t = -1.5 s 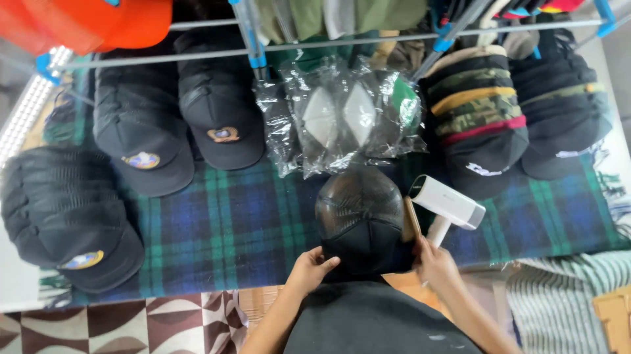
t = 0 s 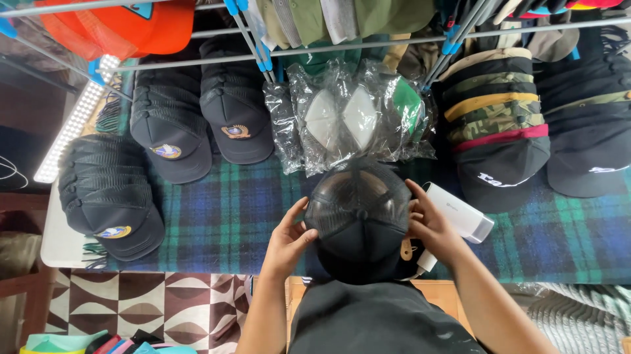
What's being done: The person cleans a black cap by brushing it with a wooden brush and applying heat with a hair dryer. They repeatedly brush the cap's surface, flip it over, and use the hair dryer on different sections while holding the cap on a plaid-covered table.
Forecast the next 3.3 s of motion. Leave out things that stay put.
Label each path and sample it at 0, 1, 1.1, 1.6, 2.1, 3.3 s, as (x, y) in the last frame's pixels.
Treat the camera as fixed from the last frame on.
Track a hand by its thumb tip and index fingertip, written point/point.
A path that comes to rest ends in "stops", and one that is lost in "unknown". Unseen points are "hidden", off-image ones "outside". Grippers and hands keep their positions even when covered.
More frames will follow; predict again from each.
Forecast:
black mesh-back cap: (359, 224) (377, 247) (372, 245) (354, 249) (358, 246) (298, 214)
left hand: (315, 232)/(303, 200) (330, 254)/(326, 250) (330, 247)/(329, 245) (313, 226)/(310, 222) (337, 228)/(306, 217) (238, 212)/(253, 202)
right hand: (410, 223)/(411, 184) (410, 206)/(404, 205) (401, 204)/(397, 204) (400, 221)/(395, 220) (398, 215)/(395, 218) (347, 187)/(341, 186)

